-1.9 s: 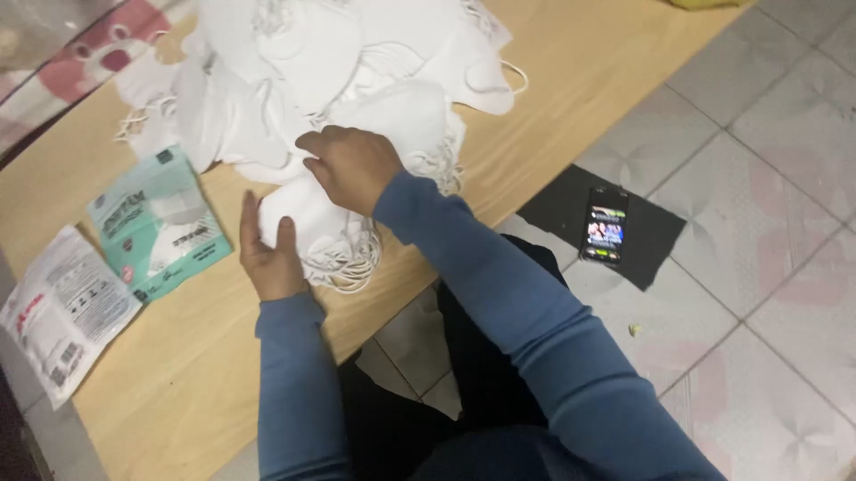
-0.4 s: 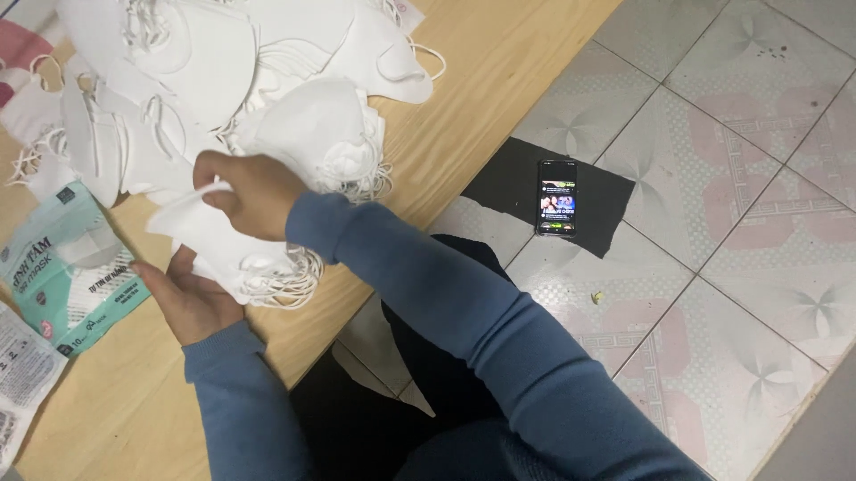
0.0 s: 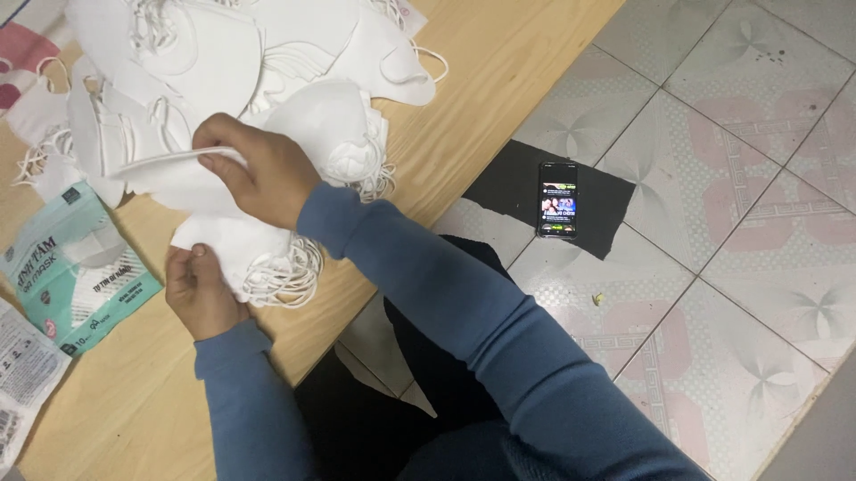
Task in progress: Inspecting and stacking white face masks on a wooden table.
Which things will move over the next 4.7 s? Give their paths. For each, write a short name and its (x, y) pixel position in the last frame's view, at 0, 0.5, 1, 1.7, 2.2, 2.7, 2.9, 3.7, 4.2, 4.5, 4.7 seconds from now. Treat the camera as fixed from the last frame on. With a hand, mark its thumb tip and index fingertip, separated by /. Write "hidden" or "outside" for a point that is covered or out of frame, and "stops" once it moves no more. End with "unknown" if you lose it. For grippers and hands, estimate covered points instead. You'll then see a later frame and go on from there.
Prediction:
stack of white face masks: (241, 251) (244, 261) (251, 247) (244, 254) (240, 250) (254, 256) (260, 260) (269, 277) (268, 266) (262, 269) (265, 259)
white face mask: (181, 180) (211, 241) hidden hidden hidden hidden hidden hidden hidden hidden hidden
white face mask: hidden hidden hidden hidden hidden (318, 153) (314, 147) (222, 219) (208, 176) (240, 251) (261, 247)
left hand: (199, 249)/(199, 250) (132, 272)/(171, 226) (210, 252)/(202, 238) (208, 255)/(197, 242) (195, 253)/(183, 248) (211, 259)/(156, 246) (214, 263)/(156, 243) (154, 272)/(206, 245) (185, 262)/(204, 247) (203, 261)/(193, 245) (222, 259)/(154, 247)
right hand: (209, 162)/(197, 145) (227, 220)/(223, 208) (568, 173)/(575, 141) (552, 236)/(555, 201) (548, 185)/(554, 158) (324, 131)/(330, 80) (327, 135)/(352, 83) (240, 184)/(241, 173) (245, 141)/(238, 138) (227, 238)/(227, 212) (302, 146)/(307, 111)

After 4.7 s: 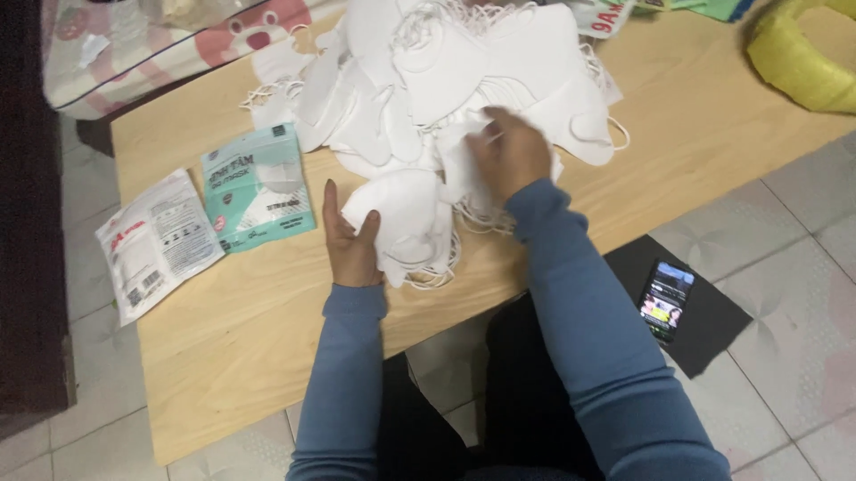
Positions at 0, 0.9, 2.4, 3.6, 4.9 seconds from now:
stack of white face masks: (401, 224) (403, 231) (389, 212) (403, 224) (407, 209)
white face mask: hidden hidden (453, 110) (407, 200) hidden
left hand: (371, 212)/(325, 184) (321, 207)/(363, 193) (357, 207)/(344, 183) (344, 201)/(351, 191) (380, 211)/(381, 199)
right hand: (472, 141)/(486, 113) (432, 128)/(435, 118) (508, 72)/(516, 65) (463, 161)/(457, 151) (520, 118)/(515, 115)

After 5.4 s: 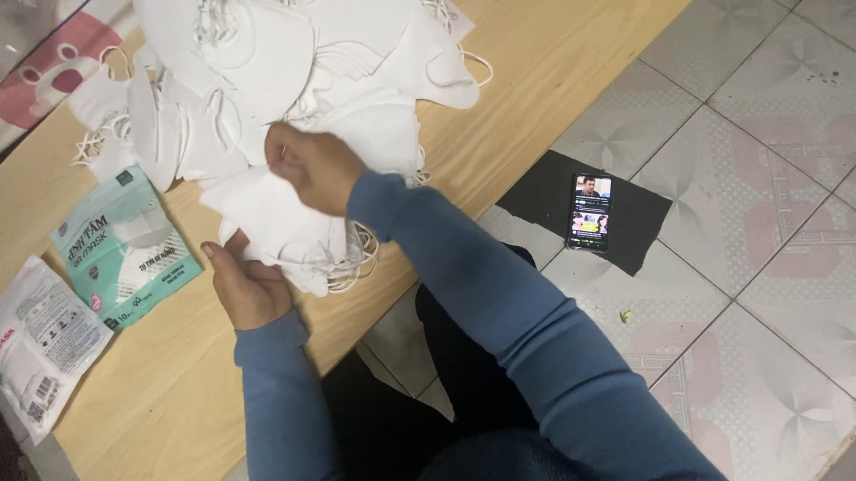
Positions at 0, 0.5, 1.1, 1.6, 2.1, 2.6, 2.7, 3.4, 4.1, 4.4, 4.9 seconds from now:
stack of white face masks: (302, 244) (303, 249) (294, 226) (298, 227) (304, 244) (290, 227) (292, 227) (290, 227) (307, 237) (316, 237) (318, 227)
white face mask: (274, 211) (261, 169) (286, 218) hidden hidden hidden hidden hidden hidden hidden hidden
white face mask: hidden hidden hidden (360, 145) (273, 202) (277, 221) hidden hidden hidden hidden hidden
white face mask: hidden hidden hidden hidden hidden (349, 145) (349, 145) (349, 145) (291, 184) (299, 215) hidden
left hand: (203, 247)/(248, 229) (241, 236)/(251, 230) (259, 237)/(241, 232) (267, 235)/(263, 222) (205, 246)/(250, 228) (254, 232)/(243, 225) (258, 230)/(217, 217) (264, 239)/(262, 227) (225, 240)/(263, 224) (253, 234)/(259, 222) (243, 233)/(260, 222)
right hand: (277, 167)/(274, 159) (288, 121)/(284, 113) (334, 124)/(326, 102) (398, 114)/(395, 110) (290, 151)/(293, 143) (368, 137)/(375, 103) (372, 136)/(379, 102) (394, 114)/(382, 103) (316, 139)/(309, 117) (311, 169)/(305, 153) (337, 156)/(334, 141)

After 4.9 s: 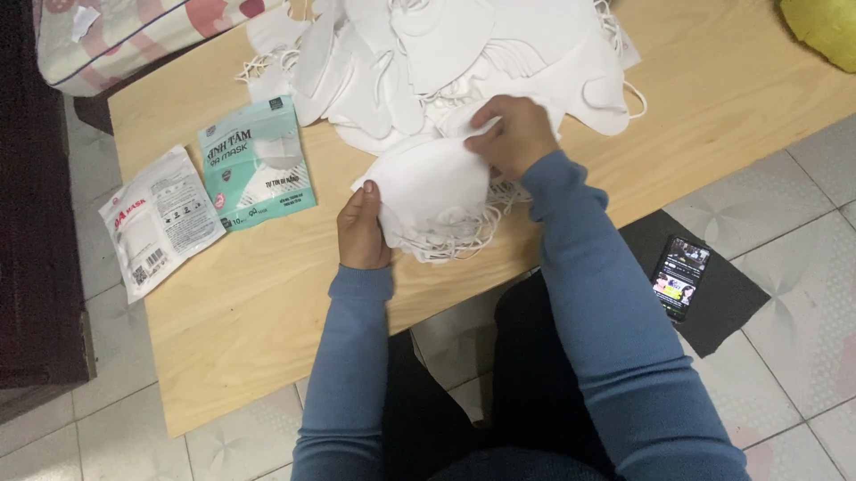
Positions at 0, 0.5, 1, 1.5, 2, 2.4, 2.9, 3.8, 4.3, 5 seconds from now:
stack of white face masks: (428, 200) (428, 215) (424, 198) (426, 200) (425, 196) (425, 194) (426, 211) (429, 171) (422, 187) (411, 175)
white face mask: hidden hidden (493, 138) (461, 102) (419, 185) hidden hidden hidden hidden hidden
white face mask: hidden hidden hidden hidden hidden (496, 144) (417, 165) (420, 156) hidden hidden
white face mask: hidden hidden hidden hidden hidden hidden hidden (491, 124) (433, 99) (393, 165)
left hand: (365, 186)/(380, 180) (345, 186)/(380, 174) (391, 199)/(369, 167) (390, 191)/(395, 184) (386, 190)/(385, 182) (388, 188)/(386, 182) (372, 183)/(370, 167) (395, 171)/(344, 125) (370, 159)/(390, 143) (378, 166)/(365, 153)
right hand: (474, 141)/(475, 126) (451, 138)/(447, 131) (524, 134)/(552, 98) (511, 85)/(523, 73) (496, 117)/(502, 101) (532, 132)/(533, 123) (453, 128)/(454, 113) (524, 103)/(525, 85) (465, 91)/(477, 67) (455, 109)/(469, 85)

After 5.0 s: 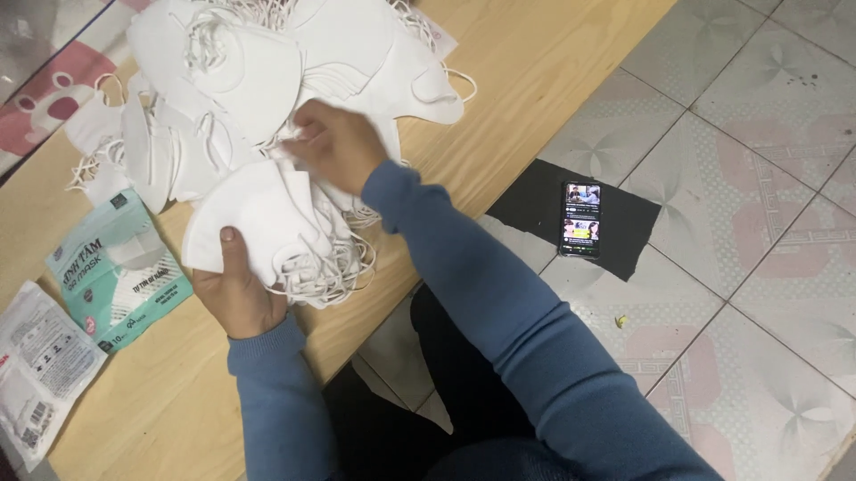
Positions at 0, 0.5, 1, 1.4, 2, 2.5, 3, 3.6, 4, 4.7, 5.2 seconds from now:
stack of white face masks: (267, 227) (267, 242) (256, 248) (264, 251) (230, 264) (191, 267) (184, 270) (190, 263) (195, 261) (216, 255) (245, 255)
white face mask: hidden (330, 158) (272, 122) (245, 215) (219, 262) (177, 275) (181, 274) hidden hidden hidden hidden
left hand: (224, 233)/(208, 223) (234, 258)/(225, 247) (213, 269)/(201, 249) (172, 273)/(209, 242) (192, 258)/(182, 247) (177, 272)/(167, 260) (145, 289)/(132, 277) (137, 292)/(146, 278) (179, 284)/(115, 281) (172, 277)/(132, 267) (194, 276)/(176, 268)
right hand: (285, 149)/(293, 121) (361, 140)/(364, 115) (309, 85)/(314, 64) (276, 156)/(266, 136) (242, 215)/(227, 200) (252, 240)/(232, 203) (246, 259)/(227, 226) (275, 316)/(176, 267) (230, 208)/(185, 169) (246, 256)/(207, 224) (355, 153)/(365, 104)

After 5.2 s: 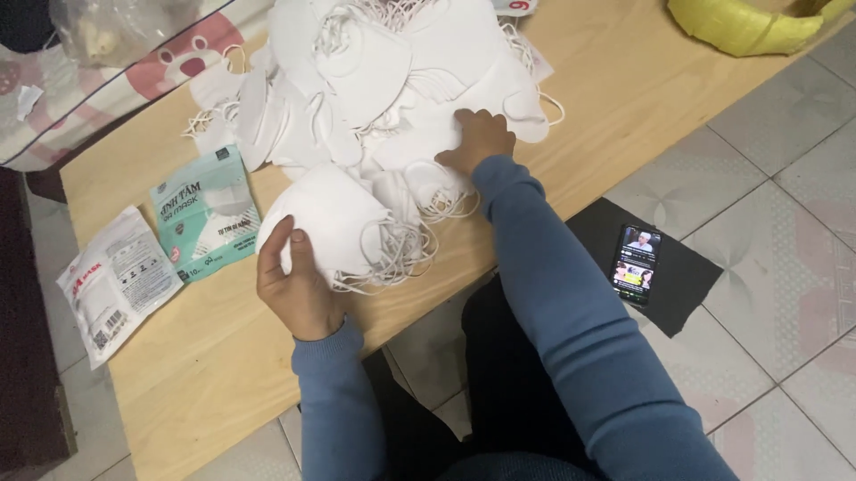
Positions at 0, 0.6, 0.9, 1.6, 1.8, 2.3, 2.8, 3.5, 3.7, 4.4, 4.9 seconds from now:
stack of white face masks: (334, 227) (342, 225) (346, 225) (378, 232) (372, 233) (372, 227) (391, 173) (440, 132) (439, 145) stops
small bunch of white face masks: (431, 154) (465, 144) (486, 134) (523, 139) stops
white face mask: hidden hidden hidden (339, 216) (331, 224) (306, 228) (293, 211) (356, 204) (356, 211) (359, 217) (354, 240)
white face mask: hidden hidden hidden hidden hidden hidden hidden hidden hidden (400, 134) (345, 218)
left hand: (295, 235)/(282, 224) (311, 238)/(301, 228) (314, 243)/(307, 228) (281, 223)/(299, 209) (317, 218)/(307, 213) (285, 234)/(282, 224) (275, 220)/(264, 215) (341, 210)/(318, 188) (319, 214)/(320, 198) (324, 220)/(332, 206) (323, 220)/(323, 213)
right hand: (442, 157)/(460, 114) (500, 125)/(504, 110) (534, 113)/(525, 105) (364, 165)/(357, 160) (353, 178)/(350, 173) (352, 208)/(376, 168) (381, 156)/(418, 97) (453, 124)/(469, 89) (460, 125)/(478, 85) (431, 108)/(439, 91) (359, 191)/(371, 161)

